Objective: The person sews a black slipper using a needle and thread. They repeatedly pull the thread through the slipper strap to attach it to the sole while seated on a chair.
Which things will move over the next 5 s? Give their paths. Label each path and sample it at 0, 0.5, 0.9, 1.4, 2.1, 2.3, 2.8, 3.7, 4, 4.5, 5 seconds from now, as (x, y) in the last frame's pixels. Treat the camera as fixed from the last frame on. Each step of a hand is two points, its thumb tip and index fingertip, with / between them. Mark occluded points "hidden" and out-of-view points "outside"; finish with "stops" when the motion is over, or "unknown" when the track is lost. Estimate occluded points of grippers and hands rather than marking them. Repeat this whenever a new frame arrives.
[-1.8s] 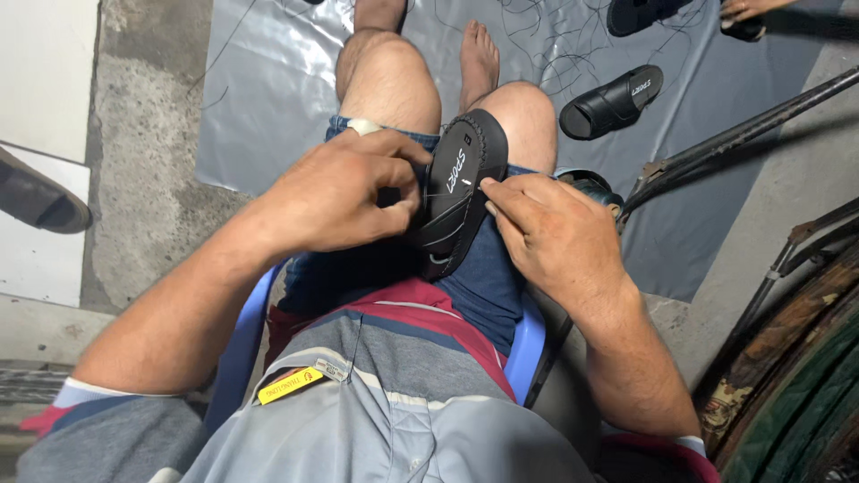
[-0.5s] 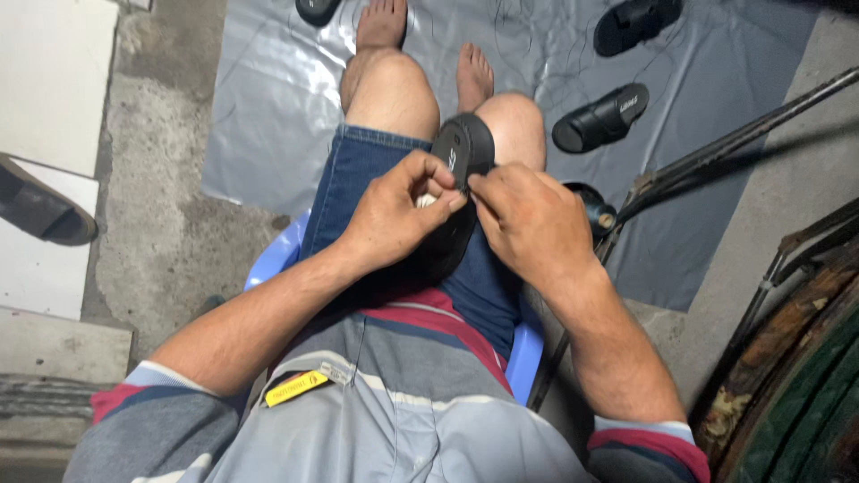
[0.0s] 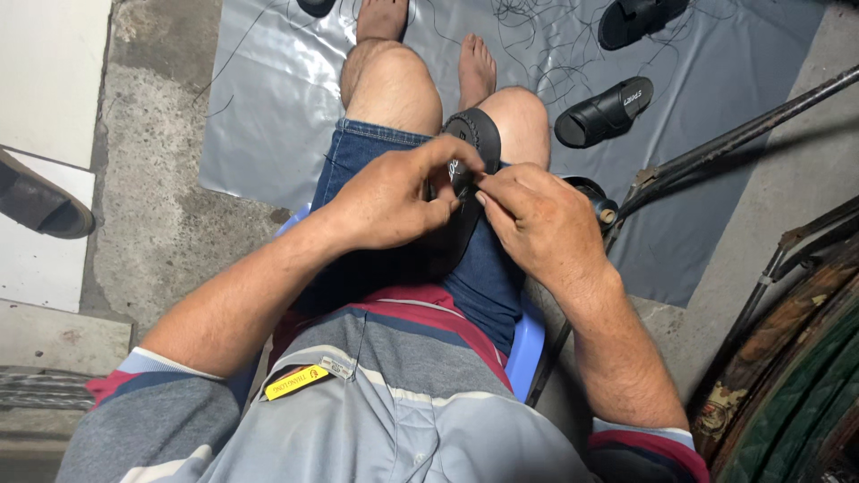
brass-handled stitching awl needle: (483, 184) (485, 189) (543, 206) (487, 208) (559, 192) (528, 196) (537, 194) (520, 194) (480, 186) stops
black sewing thread: (470, 177) (467, 184) (468, 175) (443, 191) (428, 196) (498, 177) (491, 175) (319, 157) hidden hidden hidden
left hand: (451, 199)/(475, 167) (457, 186)/(486, 157) (443, 186)/(451, 150) (431, 204)/(445, 168) (414, 202)/(417, 196) (425, 216)/(420, 222) (451, 183)/(455, 162) (189, 122)/(164, 127) (435, 200)/(441, 169) (457, 191)/(459, 181) (461, 192)/(465, 184)
right hand: (483, 193)/(478, 183) (495, 205)/(480, 188) (500, 205)/(504, 172) (459, 200)/(446, 191) (535, 172)/(552, 131) (500, 181)/(499, 174) (502, 177)/(497, 172) (529, 212)/(509, 186) (505, 207)/(482, 190) (506, 199)/(482, 181) (503, 190)/(479, 180)

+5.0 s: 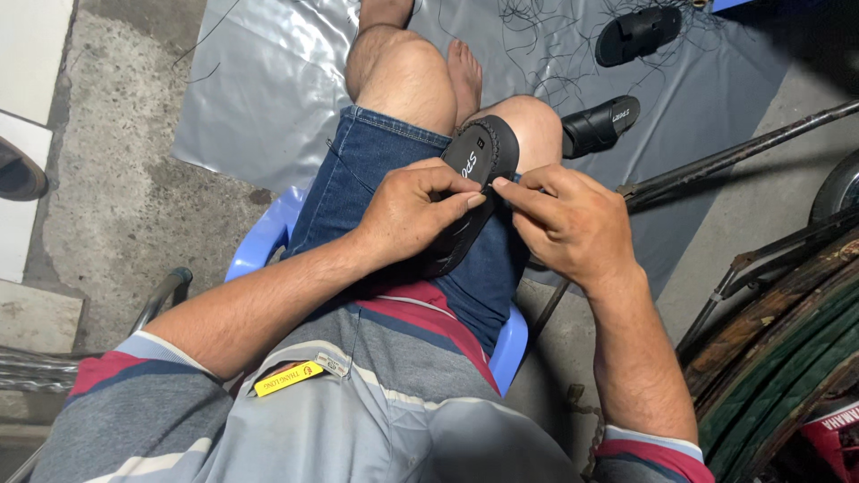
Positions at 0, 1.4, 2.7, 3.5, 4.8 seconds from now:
black SPORT slipper: (472, 192) (476, 200) (470, 204) (471, 208) (499, 228)
brass-handled stitching awl needle: (497, 188) hidden (724, 228) (769, 290) (547, 208)
black sewing thread: hidden hidden (537, 193) (577, 215) (479, 211)
left hand: (475, 198)/(479, 189) (475, 183)/(509, 164) (429, 177)/(448, 148) (440, 145)/(436, 150) (432, 264)/(447, 279)
right hand: (517, 200)/(495, 188) (578, 230)/(555, 188) (754, 194)/(729, 199) (795, 271)/(765, 274) (517, 192)/(515, 192)

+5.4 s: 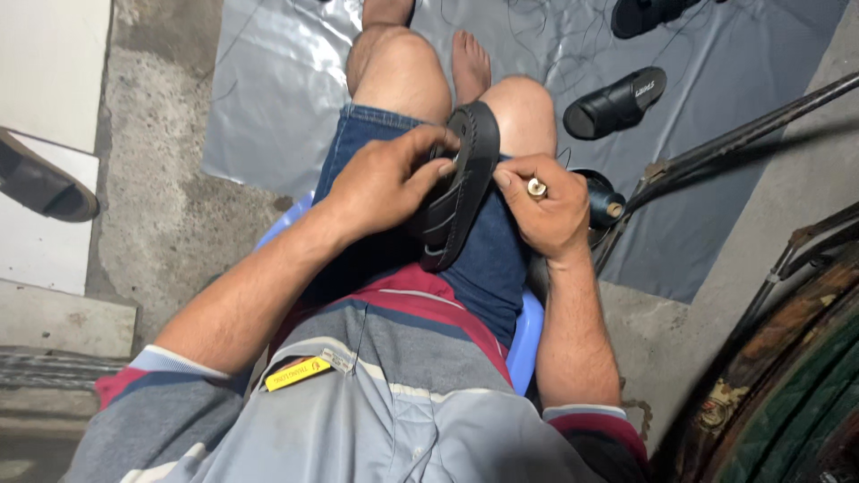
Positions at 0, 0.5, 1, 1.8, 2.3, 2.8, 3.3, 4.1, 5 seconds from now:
black SPORT slipper: (460, 186) (447, 198) (445, 196) (460, 191) (459, 180) (452, 186) (461, 190) (452, 190) (449, 193)
brass-handled stitching awl needle: (536, 188) (501, 213) (478, 179) (482, 172) (485, 172) (481, 172) (496, 178) (521, 188) (581, 144)
black sewing thread: (499, 161) (438, 215) hidden hidden hidden (427, 179) (444, 178) (469, 175) (501, 152)
left hand: (452, 166)/(457, 139) (424, 183)/(434, 178) (410, 185)/(429, 164) (459, 178)/(463, 173) (464, 181)/(469, 177) (414, 200)/(416, 195) (455, 182)/(477, 141) (432, 183)/(445, 147) (430, 158)/(442, 148)
right hand: (501, 171)/(497, 169) (453, 216)/(449, 195) (512, 202)/(478, 176) (512, 195)/(484, 173) (508, 179)/(486, 170) (497, 179)/(484, 176) (496, 182)/(481, 174) (477, 173)/(479, 173) (544, 145)/(542, 126)

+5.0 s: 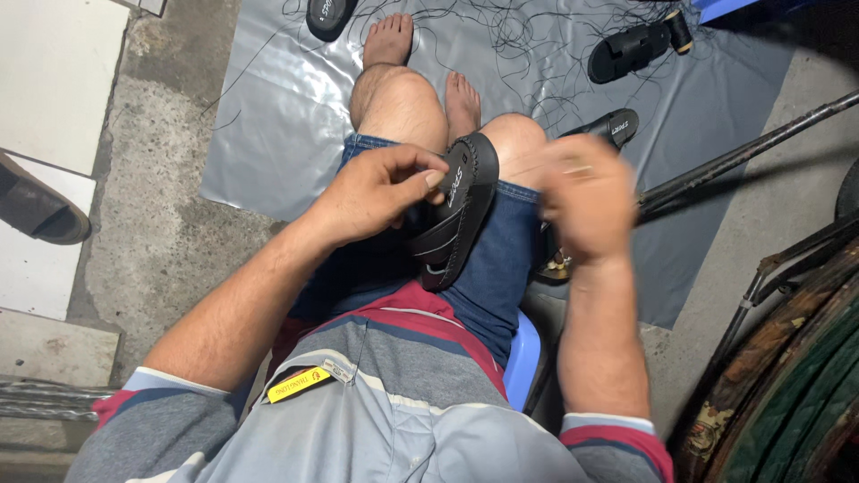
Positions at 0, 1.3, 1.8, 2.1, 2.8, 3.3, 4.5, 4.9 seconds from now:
black SPORT slipper: (456, 211) (465, 207) (462, 219) (458, 214) (469, 209) (474, 194) (474, 208) (465, 209)
brass-handled stitching awl needle: (574, 169) (538, 204) (540, 202) (512, 194) (493, 188) hidden hidden (558, 211)
black sewing thread: (503, 174) (523, 176) (476, 207) (336, 157) hidden hidden hidden (490, 194)
left hand: (440, 178)/(450, 170) (458, 176)/(465, 156) (430, 184)/(445, 192) (235, 134)/(224, 126) (473, 201)/(476, 192) (479, 196)/(482, 190) (474, 200)/(493, 171) (457, 188)/(473, 170)
right hand: (541, 169)/(539, 153) (506, 190)/(503, 183) (517, 201)/(512, 171) (532, 213)/(506, 185) (521, 207)/(497, 189) (520, 199)/(502, 186) (506, 202)/(494, 188) (514, 216)/(527, 175)

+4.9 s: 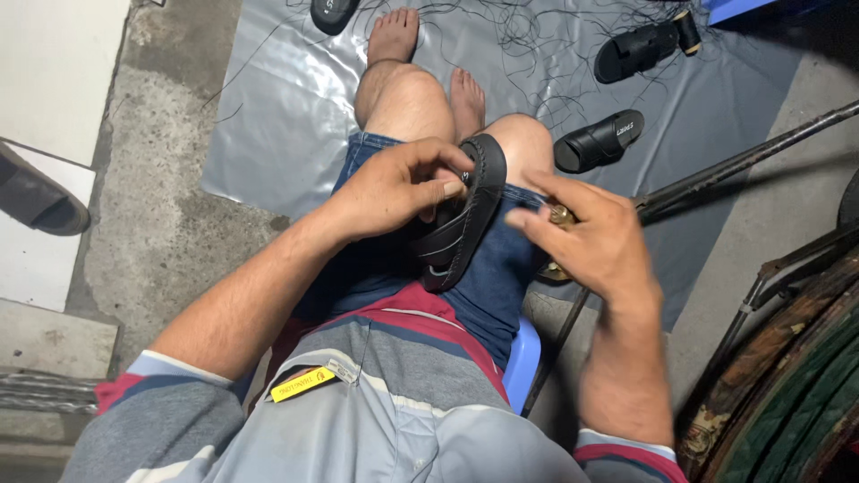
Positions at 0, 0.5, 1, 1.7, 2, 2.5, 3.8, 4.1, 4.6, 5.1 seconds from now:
black SPORT slipper: (464, 212) (457, 213) (458, 212) (468, 220) (464, 212) (462, 221) (462, 215) (475, 207) (482, 192) (479, 191)
brass-handled stitching awl needle: (558, 215) (504, 214) (731, 206) (537, 208) (538, 207) (513, 232) (489, 188) (504, 191) (509, 195) (501, 193)
black sewing thread: (490, 197) (453, 200) (524, 194) (538, 169) (533, 166) (467, 210) hidden hidden hidden hidden
left hand: (457, 190)/(473, 172) (444, 216)/(457, 181) (426, 196)/(432, 195) (455, 202)/(459, 172) (456, 181)/(463, 162) (466, 209)/(483, 205) (470, 199)/(472, 190) (486, 205)/(490, 195) (490, 207)/(495, 199) (485, 203)/(488, 196)
right hand: (514, 220)/(528, 178) (474, 206)/(461, 198) (763, 174)/(799, 145) (505, 195)/(501, 186) (508, 186)/(504, 181) (475, 232)/(470, 215) (520, 210)/(496, 189) (533, 211)/(510, 192) (532, 213)/(517, 199) (514, 204)/(503, 195)

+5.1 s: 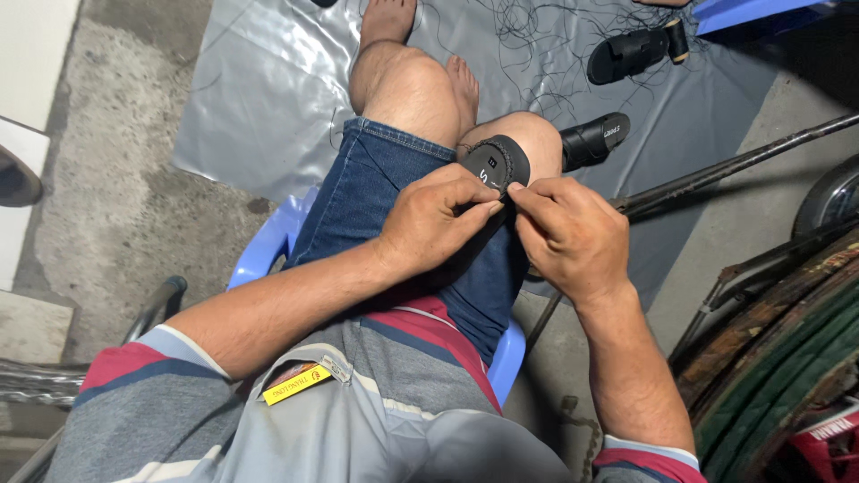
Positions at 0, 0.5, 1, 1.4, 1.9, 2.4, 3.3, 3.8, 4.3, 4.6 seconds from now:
black SPORT slipper: (489, 190) (492, 188) (483, 211) (471, 213) (469, 216) (470, 213) (472, 215) (478, 228) (473, 219) (477, 214)
brass-handled stitching awl needle: (510, 195) (523, 199) (538, 204) (549, 208) (522, 218) (680, 199) (557, 208) (554, 200) (508, 188) (511, 185)
black sewing thread: hidden (515, 206) (548, 187) (497, 197) (463, 205) (542, 180) (549, 158) (423, 144) hidden hidden
left hand: (494, 204)/(498, 197) (507, 217)/(516, 210) (500, 181)/(525, 166) (460, 205)/(471, 162) (457, 222)/(467, 165) (444, 195)/(458, 198) (474, 186)/(483, 170) (357, 109)/(367, 104) (483, 205)/(485, 183) (492, 197)/(497, 189)
right hand: (523, 206)/(513, 196) (521, 208)/(509, 191) (613, 235)/(584, 196) (508, 201)/(510, 192) (489, 213)/(478, 200) (674, 169)/(717, 132) (524, 190)/(519, 187) (568, 205)/(545, 189) (535, 207)/(514, 188) (542, 207)/(521, 188)

